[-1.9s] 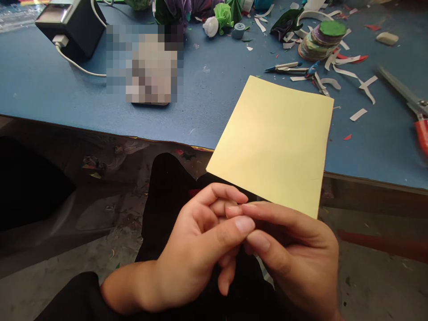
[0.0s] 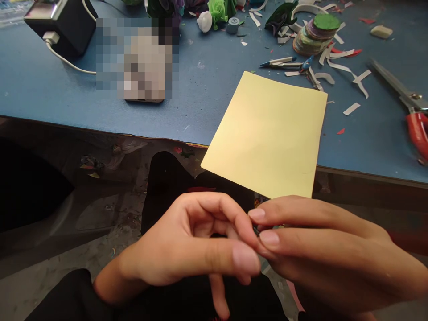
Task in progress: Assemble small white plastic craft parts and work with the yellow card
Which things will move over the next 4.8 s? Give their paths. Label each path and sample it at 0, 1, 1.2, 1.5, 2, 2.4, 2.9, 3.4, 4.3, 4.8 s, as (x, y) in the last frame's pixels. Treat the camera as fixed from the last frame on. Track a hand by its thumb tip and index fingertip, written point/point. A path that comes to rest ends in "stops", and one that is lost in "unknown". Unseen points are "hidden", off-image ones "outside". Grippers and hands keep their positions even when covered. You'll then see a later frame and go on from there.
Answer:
left hand: (258, 256)/(251, 241) (251, 257)/(265, 261) (250, 243)/(255, 244) (245, 253)/(254, 246) (263, 264)/(263, 240) (267, 276)/(266, 246) (255, 271)/(272, 254) (256, 276)/(260, 261) (247, 263)/(253, 260) (251, 274)/(250, 254)
right hand: (256, 261)/(263, 245) (312, 288)/(262, 253) (289, 259)/(253, 244) (254, 238)/(255, 240) (257, 242)/(262, 241) (252, 254)/(265, 241) (248, 236)/(264, 242) (248, 241)/(262, 249) (246, 244)/(255, 248) (247, 253)/(260, 248)

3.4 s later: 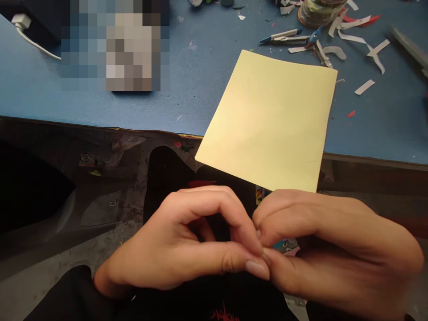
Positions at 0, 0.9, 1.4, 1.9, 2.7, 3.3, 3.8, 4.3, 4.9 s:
left hand: (255, 277)/(258, 264) (245, 262)/(250, 263) (249, 275)/(247, 256) (255, 242)/(251, 230) (246, 229)/(246, 223) (256, 242)/(246, 239) (238, 234)/(248, 238) (248, 237)/(242, 243) (260, 244)/(245, 240)
right hand: (245, 239)/(260, 249) (243, 242)/(253, 248) (244, 252)/(258, 249) (249, 233)/(256, 223) (244, 236)/(252, 223) (254, 221)/(246, 223) (261, 225)/(249, 223) (256, 233)/(250, 228) (253, 243)/(250, 228)

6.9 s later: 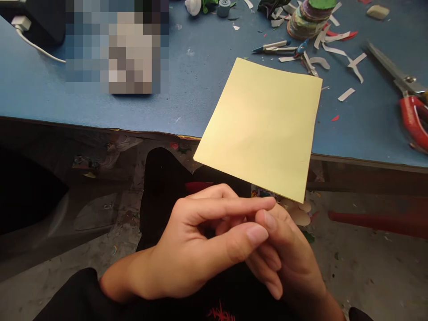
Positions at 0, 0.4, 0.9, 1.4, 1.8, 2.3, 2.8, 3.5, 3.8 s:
left hand: (259, 227)/(279, 196) (258, 222)/(272, 203) (251, 241)/(276, 211) (251, 244)/(278, 212) (246, 241)/(272, 209) (253, 253)/(283, 223) (267, 267)/(286, 228) (266, 270)/(289, 230) (269, 275)/(286, 236)
right hand: (255, 212)/(279, 268) (248, 206)/(288, 266) (237, 225)/(263, 225) (241, 232)/(258, 228) (242, 231)/(258, 227) (258, 254)/(279, 246) unknown

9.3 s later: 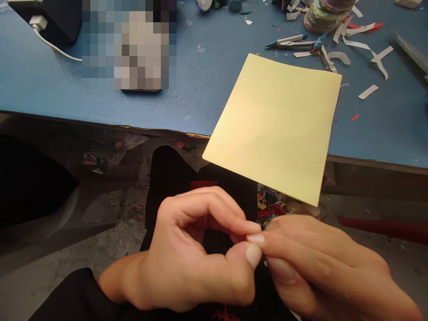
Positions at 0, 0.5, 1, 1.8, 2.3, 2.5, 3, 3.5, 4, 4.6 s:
left hand: (259, 245)/(258, 253) (274, 294)/(293, 251) (283, 297)/(295, 266) (265, 238)/(255, 218) (273, 247)/(251, 221) (268, 240)/(251, 222) (256, 241)/(247, 220) (260, 241)/(243, 230) (267, 241)/(281, 242) (268, 242)/(282, 245)

